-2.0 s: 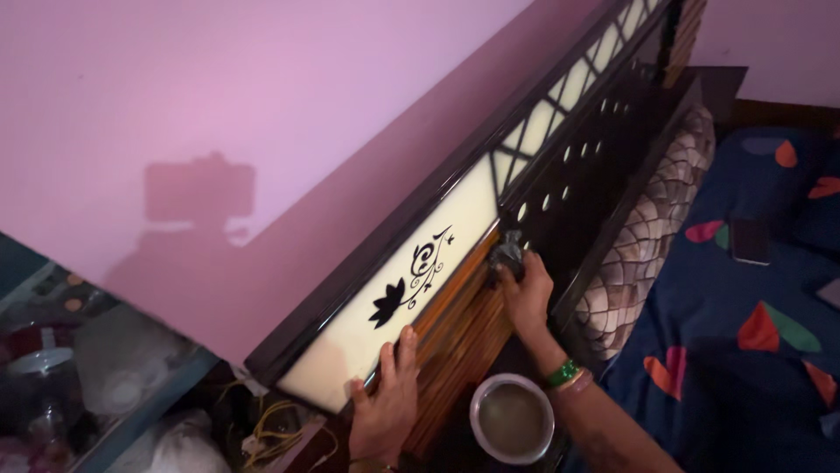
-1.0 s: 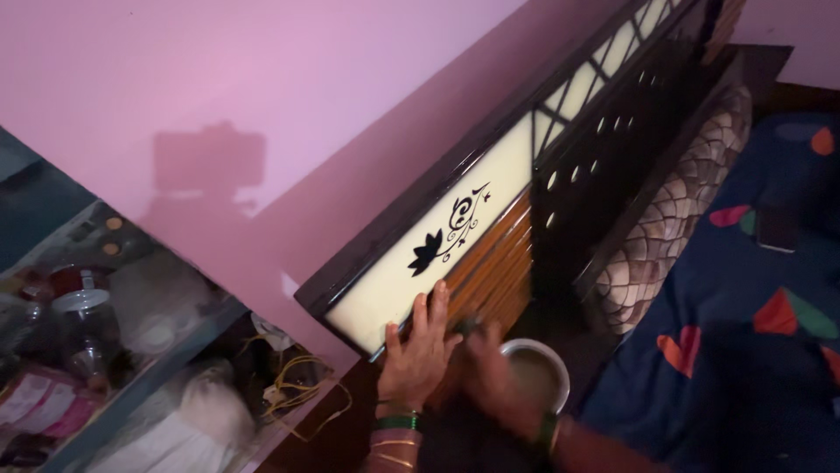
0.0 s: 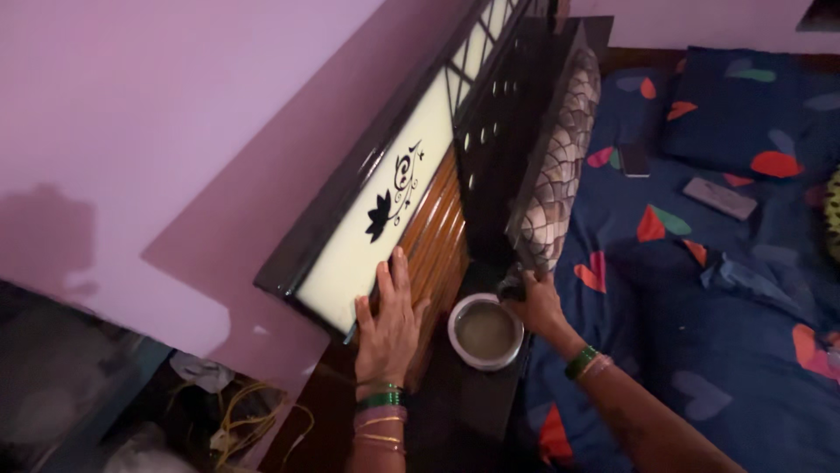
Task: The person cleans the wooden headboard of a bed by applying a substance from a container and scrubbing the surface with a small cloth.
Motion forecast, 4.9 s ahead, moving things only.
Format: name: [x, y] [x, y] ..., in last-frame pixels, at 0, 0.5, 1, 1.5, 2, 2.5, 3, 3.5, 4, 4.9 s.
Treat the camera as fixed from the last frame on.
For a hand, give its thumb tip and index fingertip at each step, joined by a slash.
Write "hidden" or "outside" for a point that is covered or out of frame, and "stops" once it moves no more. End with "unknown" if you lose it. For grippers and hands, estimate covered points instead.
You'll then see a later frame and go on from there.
small dark grey cloth: [513, 282] [512, 305] [599, 307] [619, 329] [631, 328] [629, 310] [494, 234] [437, 320] [463, 247] [460, 246]
round metal bowl: [486, 331] [486, 333] [571, 329] [596, 346] [607, 348] stops
left hand: [423, 296]/[395, 255] [422, 300]/[399, 257] [425, 300]/[406, 259] [428, 299]/[408, 258] [426, 301]/[407, 261] [428, 299]/[411, 258] [427, 298]/[409, 257] [431, 297]/[408, 257] [435, 302]/[408, 260] [440, 301]/[415, 258]
right hand: [506, 301]/[521, 271] [511, 317]/[514, 308] [593, 320]/[599, 307] [613, 332]/[618, 330] [622, 330]/[623, 325] [618, 321]/[617, 305] [504, 250]/[501, 224] [441, 340]/[436, 308] [463, 259]/[466, 240] [460, 262]/[463, 235]

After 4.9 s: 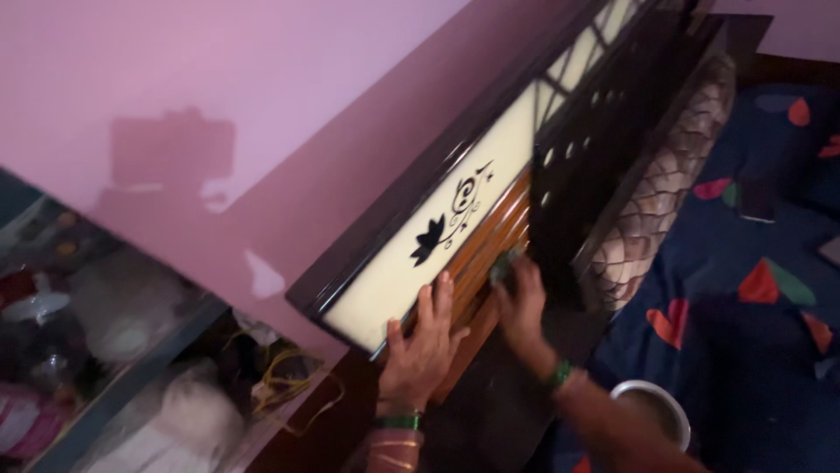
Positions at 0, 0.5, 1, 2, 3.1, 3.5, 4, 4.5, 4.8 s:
small dark grey cloth: [504, 269] [473, 335] [480, 308] [495, 247] [493, 410] [553, 315] [505, 339] hidden hidden
left hand: [464, 327]/[446, 279] [464, 326]/[449, 280] [466, 325]/[447, 280] [498, 439]/[479, 391] outside/[499, 444] outside/[500, 447] outside/[498, 448] [486, 465]/[480, 455] [503, 459]/[488, 434]
right hand: [500, 286]/[509, 260] [471, 343]/[468, 318] [434, 406]/[428, 383] [494, 260]/[504, 245] [504, 435]/[484, 417] [553, 327]/[547, 307] [517, 361]/[499, 346] [481, 436]/[463, 411] [547, 378]/[536, 350]

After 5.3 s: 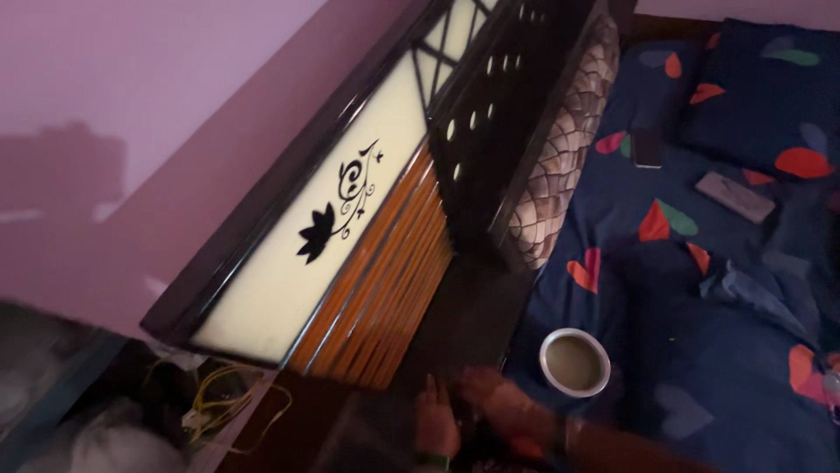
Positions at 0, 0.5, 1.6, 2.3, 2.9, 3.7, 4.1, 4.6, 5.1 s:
small dark grey cloth: hidden hidden [500, 272] [507, 313] [526, 273] [525, 330] [524, 327] [524, 330] [534, 283]
left hand: [452, 413]/[441, 379] [464, 416]/[441, 377] [470, 411]/[445, 371] [465, 418]/[442, 376] [465, 417]/[442, 378] [461, 415]/[444, 377] [463, 410]/[445, 375] stops
right hand: [470, 390]/[461, 371] [446, 366]/[439, 359] [497, 295]/[497, 287] [504, 347]/[494, 328] [527, 292]/[520, 280] [516, 350]/[519, 335] [518, 335]/[514, 337] [516, 325]/[518, 326] [525, 293]/[527, 285]

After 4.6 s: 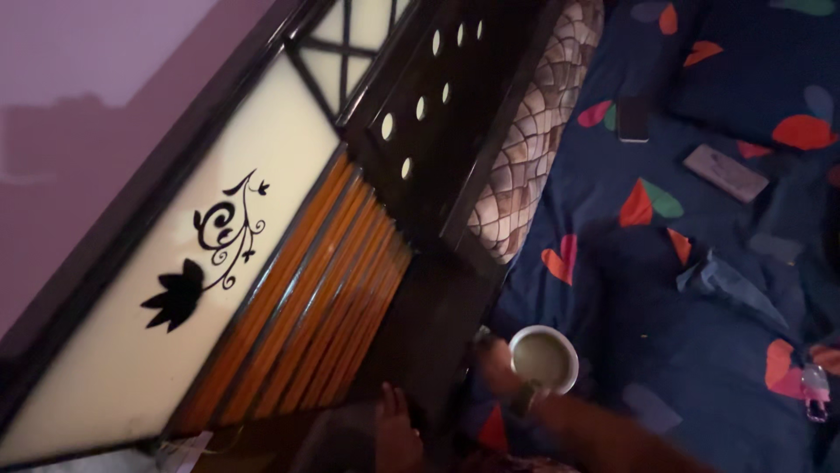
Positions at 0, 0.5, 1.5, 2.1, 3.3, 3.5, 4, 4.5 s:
small dark grey cloth: [482, 340] [497, 287] [459, 415] [416, 408] [373, 433] [393, 409] [396, 421] [395, 375]
left hand: [412, 427]/[394, 388] [413, 426]/[395, 385] [410, 451]/[407, 419] outside/[402, 451] [375, 446]/[364, 439] [380, 428]/[374, 436] [386, 412]/[379, 418] [390, 395]/[374, 377]
right hand: [472, 336]/[476, 334] [486, 297]/[490, 288] [444, 415]/[455, 407] [416, 435]/[403, 422] [377, 419]/[371, 409] [407, 382]/[407, 375] [398, 441]/[381, 409] [409, 402]/[389, 367]

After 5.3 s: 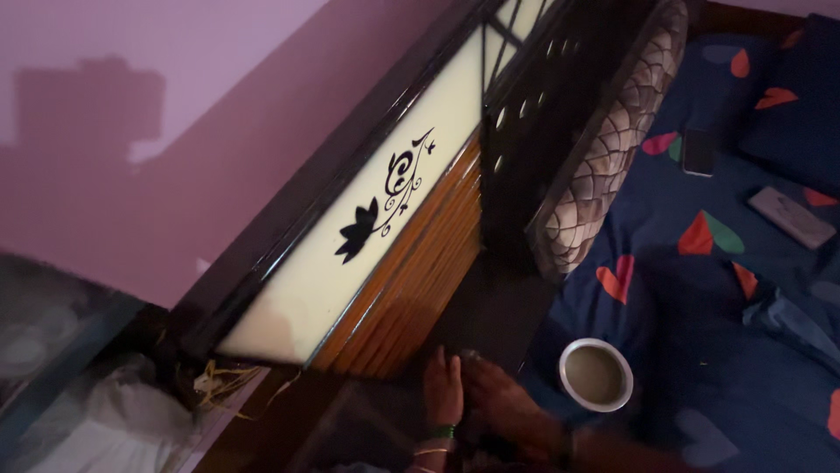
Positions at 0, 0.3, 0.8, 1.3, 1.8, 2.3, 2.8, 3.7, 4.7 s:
small dark grey cloth: [470, 360] [493, 291] [497, 268] [487, 256] [512, 279] [496, 232] [498, 256] [490, 247] [443, 310]
left hand: [455, 357]/[440, 347] [467, 384]/[444, 356] [473, 390]/[451, 360] [471, 399]/[450, 363] [473, 408]/[455, 374] [471, 409]/[451, 374] [468, 410]/[447, 371] [474, 409]/[453, 366] [477, 413]/[453, 364]
right hand: [480, 390]/[463, 368] [493, 323]/[482, 299] [490, 290]/[491, 266] [489, 276]/[483, 257] [525, 305]/[512, 283] [511, 256]/[502, 233] [512, 291]/[501, 268] [505, 274]/[491, 251] [445, 340]/[434, 309]

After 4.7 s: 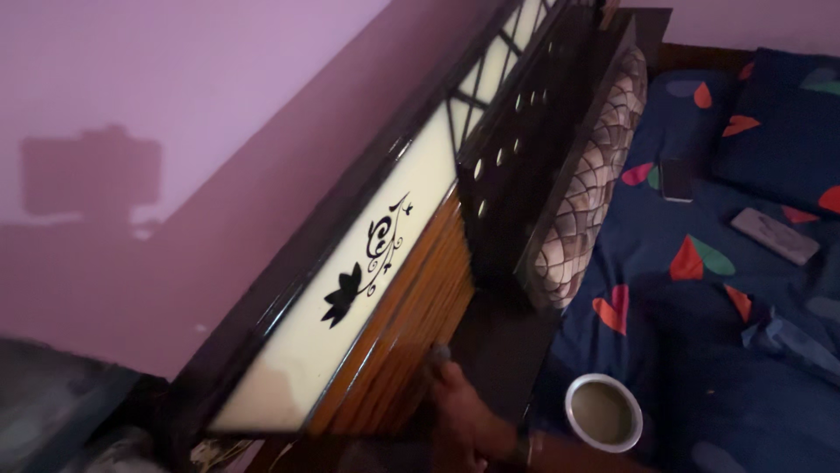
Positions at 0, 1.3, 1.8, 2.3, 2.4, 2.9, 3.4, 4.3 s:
small dark grey cloth: [438, 356] [527, 322] [473, 321] [483, 333] [485, 336] [511, 354] [539, 373] [404, 299]
left hand: [485, 462]/[456, 410] [482, 460]/[455, 407] [483, 467]/[454, 419] [476, 436]/[446, 414] [487, 444]/[453, 419] [503, 444]/[463, 421] [512, 447]/[477, 430] [444, 384]/[383, 351]
right hand: [443, 387]/[429, 356] [523, 342]/[520, 316] [470, 341]/[458, 326] [489, 403]/[468, 385] [501, 375]/[481, 355] [499, 468]/[478, 449] [537, 399]/[522, 381] [403, 321]/[402, 290]

